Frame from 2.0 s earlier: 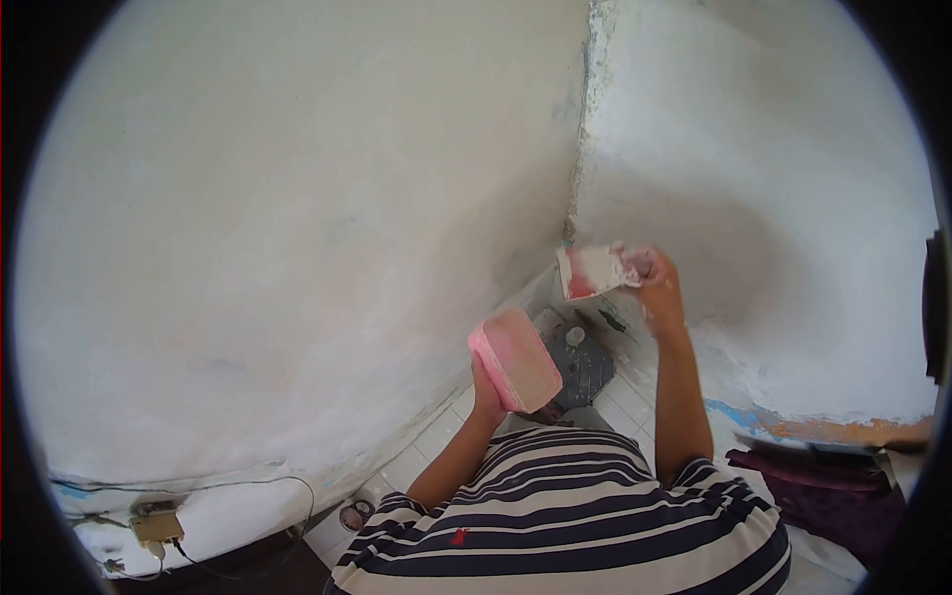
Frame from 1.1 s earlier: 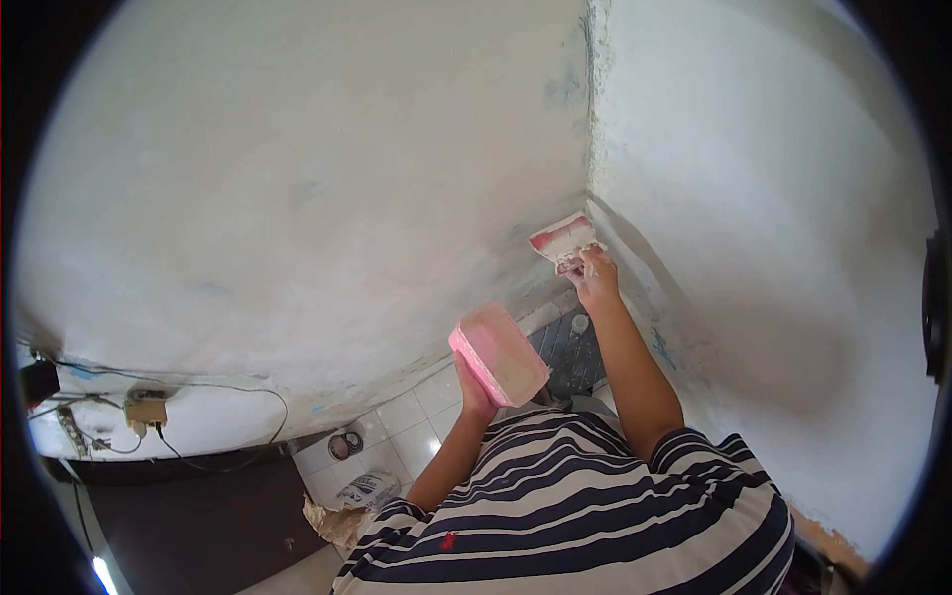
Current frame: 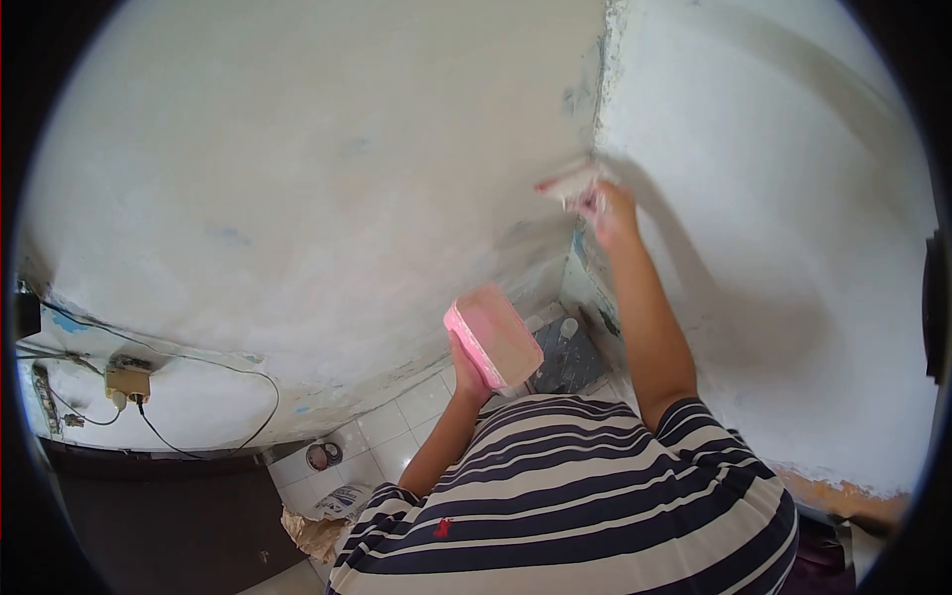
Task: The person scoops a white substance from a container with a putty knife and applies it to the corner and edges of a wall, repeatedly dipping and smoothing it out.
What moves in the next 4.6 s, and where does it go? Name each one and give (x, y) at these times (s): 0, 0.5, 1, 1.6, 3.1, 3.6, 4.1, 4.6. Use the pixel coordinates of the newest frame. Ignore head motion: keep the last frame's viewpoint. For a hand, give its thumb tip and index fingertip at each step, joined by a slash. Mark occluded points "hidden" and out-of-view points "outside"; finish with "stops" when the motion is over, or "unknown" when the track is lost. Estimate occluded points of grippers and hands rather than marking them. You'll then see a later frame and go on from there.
red putty knife coated in white putty: (574, 186) (558, 171) (552, 256) (558, 242) (589, 253) (591, 232) (559, 252) (574, 256)
right hand: (591, 180)/(584, 183) (575, 157)/(568, 162) (563, 250)/(560, 252) (559, 227)/(558, 233) (598, 240)/(592, 246) (613, 238)/(604, 241) (560, 256)/(562, 258) (573, 247)/(571, 253)

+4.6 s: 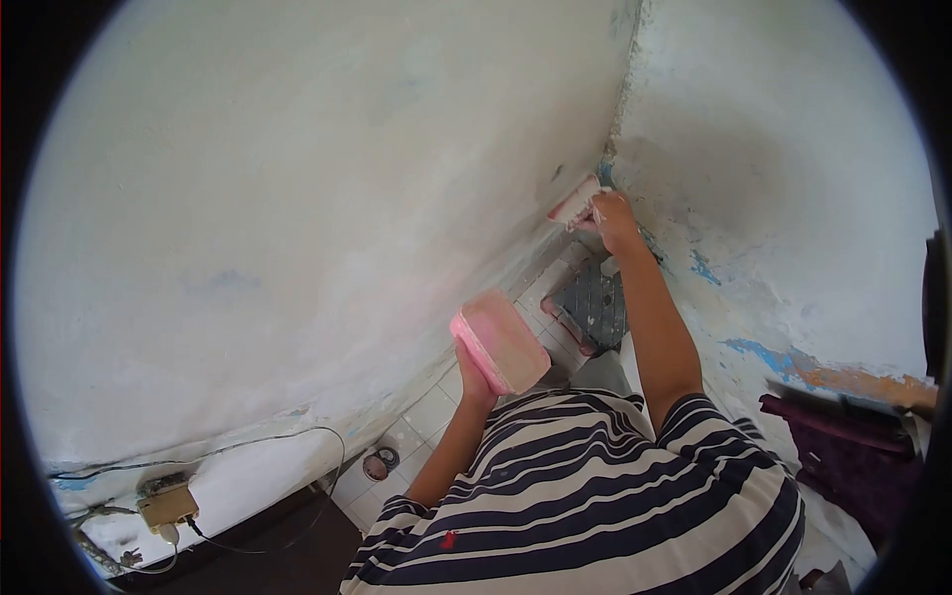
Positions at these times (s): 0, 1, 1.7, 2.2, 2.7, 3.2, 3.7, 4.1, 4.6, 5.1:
pink plastic container: (500, 344) hidden (501, 344) (500, 345) (522, 338) (549, 334) (537, 330) (522, 324) (494, 334) (493, 341)
red putty knife coated in white putty: (577, 204) (577, 192) (561, 168) (544, 175) (566, 219) (613, 170) (526, 147) (558, 200) (551, 190) (546, 160)
right hand: (573, 194)/(572, 201) (576, 166)/(575, 180) (573, 149)/(565, 162) (551, 166)/(552, 169) (554, 224)/(565, 224) (639, 167)/(624, 172) (538, 126)/(536, 139) (568, 191)/(563, 202) (584, 181)/(569, 189) (585, 153)/(572, 171)

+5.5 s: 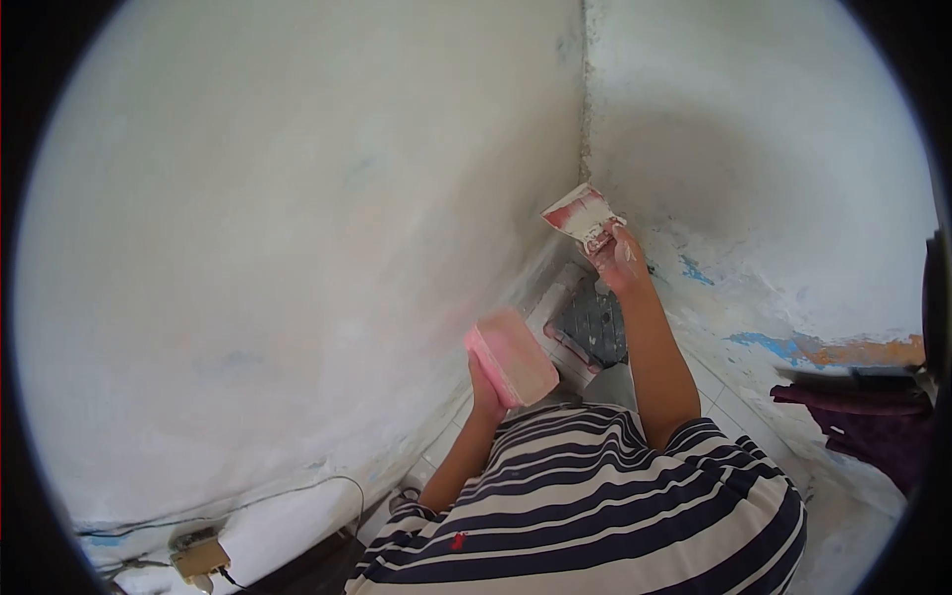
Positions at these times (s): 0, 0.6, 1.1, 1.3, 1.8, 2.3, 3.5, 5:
red putty knife coated in white putty: (583, 217) (572, 118) (566, 135) (564, 66) (580, 104) (607, 109) (593, 60) (565, 193)
right hand: (612, 220)/(606, 221) (582, 100)/(585, 112) (572, 100)/(573, 110) (577, 35)/(574, 46) (587, 71)/(586, 79) (613, 73)/(614, 81) (621, 55)/(616, 56) (583, 184)/(576, 178)

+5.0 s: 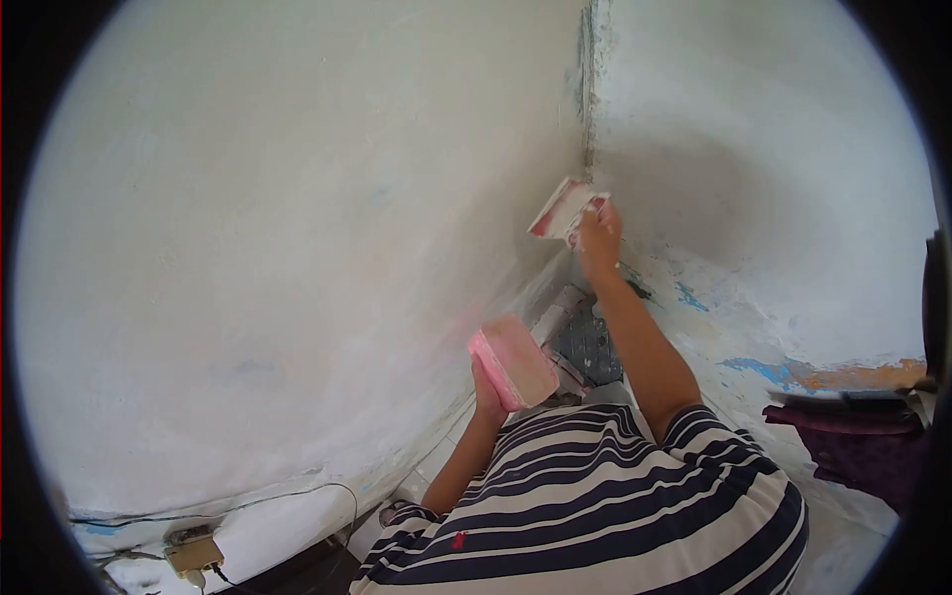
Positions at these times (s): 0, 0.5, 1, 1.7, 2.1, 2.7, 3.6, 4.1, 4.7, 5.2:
red putty knife coated in white putty: (568, 211) (582, 176) (579, 124) (585, 88) (592, 147) (604, 120) (577, 31) (554, 119) (528, 156) (472, 79)
right hand: (586, 204)/(580, 198) (611, 178)/(603, 168) (601, 116)/(593, 117) (596, 54)/(600, 68) (600, 106)/(605, 115) (613, 77)/(616, 88) (592, 3)/(589, 15) (554, 94)/(559, 93) (522, 133)/(530, 129) (491, 64)/(489, 66)

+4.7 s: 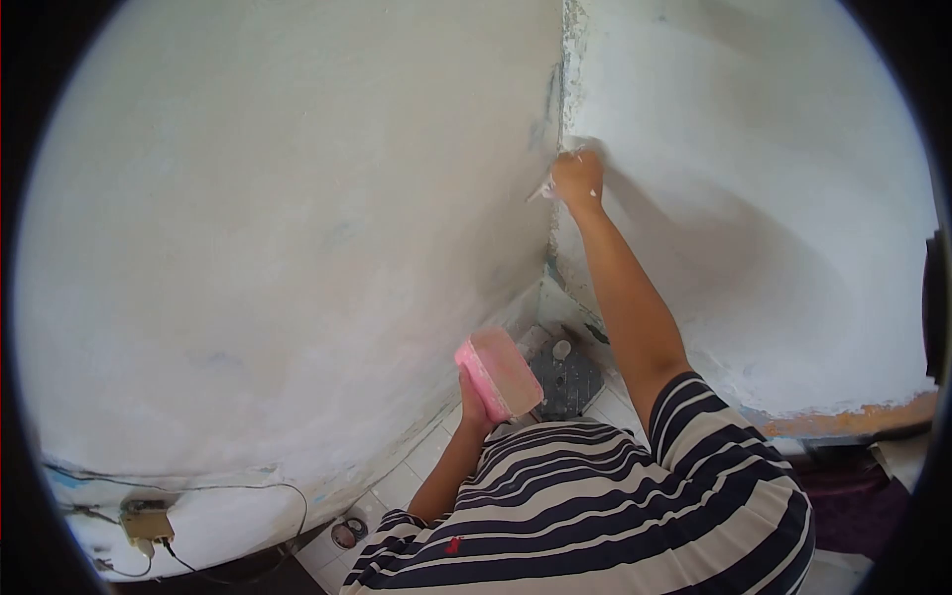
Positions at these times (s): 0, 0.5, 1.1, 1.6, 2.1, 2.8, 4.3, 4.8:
red putty knife coated in white putty: (547, 183) (535, 98) (535, 204) (585, 146) (572, 150) (587, 143) (607, 175) (685, 63)
right hand: (548, 161)/(554, 160) (556, 89)/(552, 91) (548, 194)/(543, 203) (617, 133)/(608, 144) (592, 114)/(593, 124) (607, 137)/(608, 126) (623, 159)/(620, 170) (721, 52)/(711, 65)

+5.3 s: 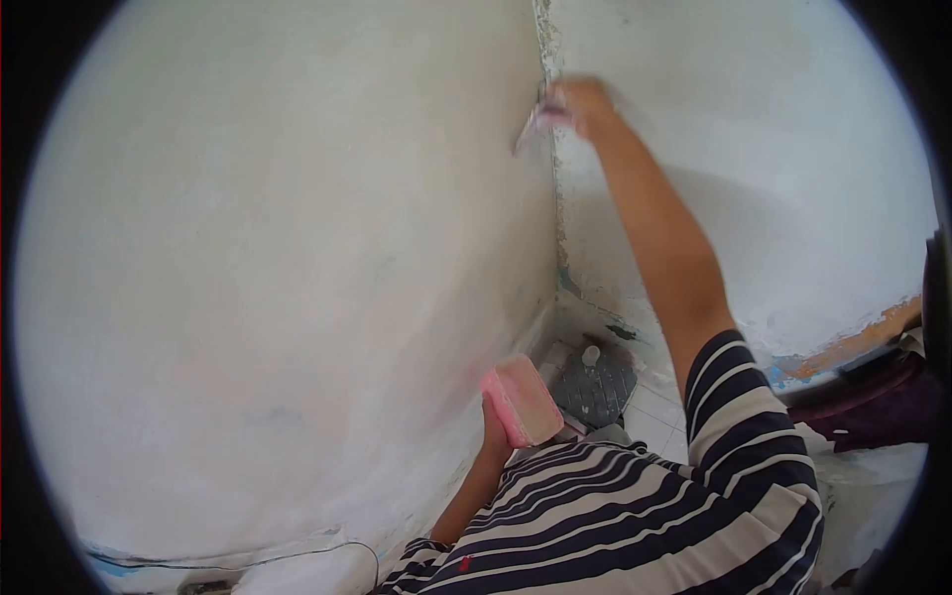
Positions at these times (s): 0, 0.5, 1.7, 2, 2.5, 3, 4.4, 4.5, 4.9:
pink plastic container: (522, 402) (525, 400) (511, 414) (520, 406) (524, 401) hidden (510, 427) (515, 419) (521, 403)
red putty knife coated in white putty: (534, 120) (589, 170) (553, 220) (550, 120) (576, 204) (525, 129) (537, 259) (535, 234) (529, 85)
left hand: (485, 392)/(512, 381) (488, 388)/(515, 375) (473, 406)/(497, 394) (480, 394)/(506, 379) (486, 389)/(516, 376) unknown
right hand: (543, 84)/(541, 85) (616, 156)/(605, 161) (561, 209)/(558, 215) (569, 91)/(564, 99) (595, 191)/(590, 200) (532, 104)/(529, 108) (544, 246)/(539, 251) (541, 217)/(536, 223) (583, 68)/(569, 74)

